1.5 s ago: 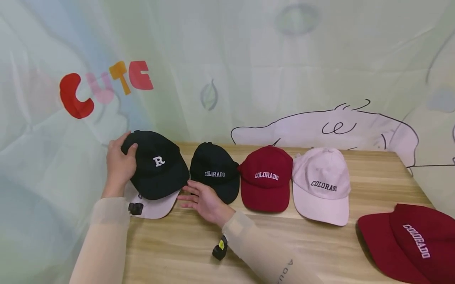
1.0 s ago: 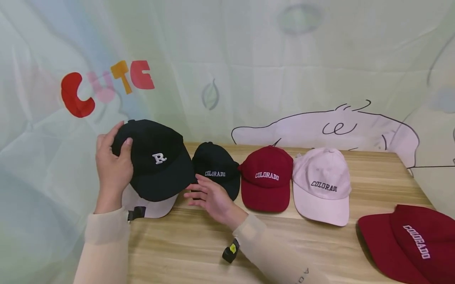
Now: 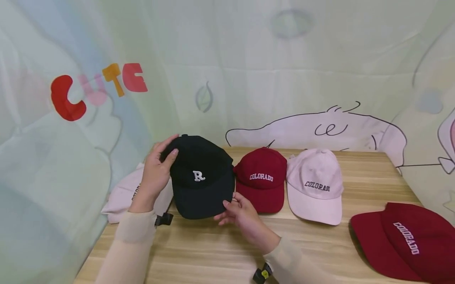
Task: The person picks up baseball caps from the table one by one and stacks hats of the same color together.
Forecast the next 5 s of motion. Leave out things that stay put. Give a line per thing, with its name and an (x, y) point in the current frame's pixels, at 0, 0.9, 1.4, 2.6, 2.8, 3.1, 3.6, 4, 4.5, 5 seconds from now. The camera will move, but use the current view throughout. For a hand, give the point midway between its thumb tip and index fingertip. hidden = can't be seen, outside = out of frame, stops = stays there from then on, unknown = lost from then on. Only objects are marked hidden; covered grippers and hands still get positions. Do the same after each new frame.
black cap with white R: (200, 176) (208, 181) stops
pink Colorado cap: (132, 196) (132, 196) (132, 196) (132, 196) (132, 196) (132, 196) (141, 198) (143, 197) (145, 200) (144, 203)
left hand: (171, 142) (195, 155) (196, 158) (131, 176) (124, 179) (122, 182) (121, 183) (118, 184) (116, 176) (116, 163)
right hand: (214, 198) (216, 202) (218, 209) (180, 219) (176, 214) (170, 210) (165, 206) (167, 206) (166, 207) (170, 210)

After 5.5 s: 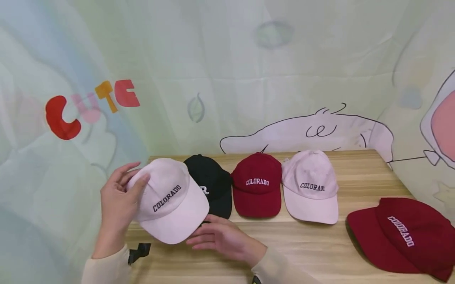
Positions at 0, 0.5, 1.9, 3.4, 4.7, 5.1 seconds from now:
pink Colorado cap: (167, 200) (197, 197) (267, 188) (317, 189) stops
left hand: (138, 169) (176, 162) (255, 154) (296, 161) (311, 188) (312, 191)
right hand: (190, 222) (211, 223) (271, 221) (315, 224) (311, 218) (313, 220)

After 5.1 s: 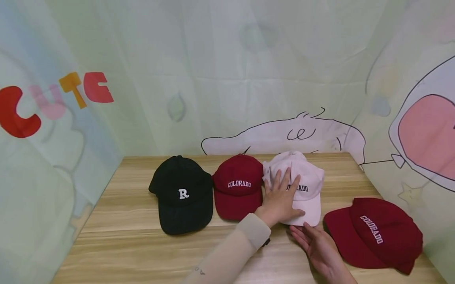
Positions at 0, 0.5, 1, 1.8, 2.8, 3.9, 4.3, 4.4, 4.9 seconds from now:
dark red Colorado cap: (373, 234) (373, 234) (373, 234) (373, 234) (378, 235) (334, 217) (306, 210) (299, 208) (270, 205)
right hand: (293, 221) (303, 226) (355, 220) (400, 208) (389, 201) (336, 178) (305, 174) (298, 173) (264, 171)

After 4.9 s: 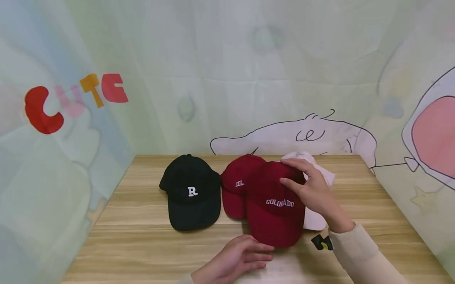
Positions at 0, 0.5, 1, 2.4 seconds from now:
dark red Colorado cap: (277, 204) (255, 195) (248, 191) hidden
left hand: (249, 241) (232, 231) (229, 224) unknown
right hand: (271, 170) (250, 163) (241, 162) unknown

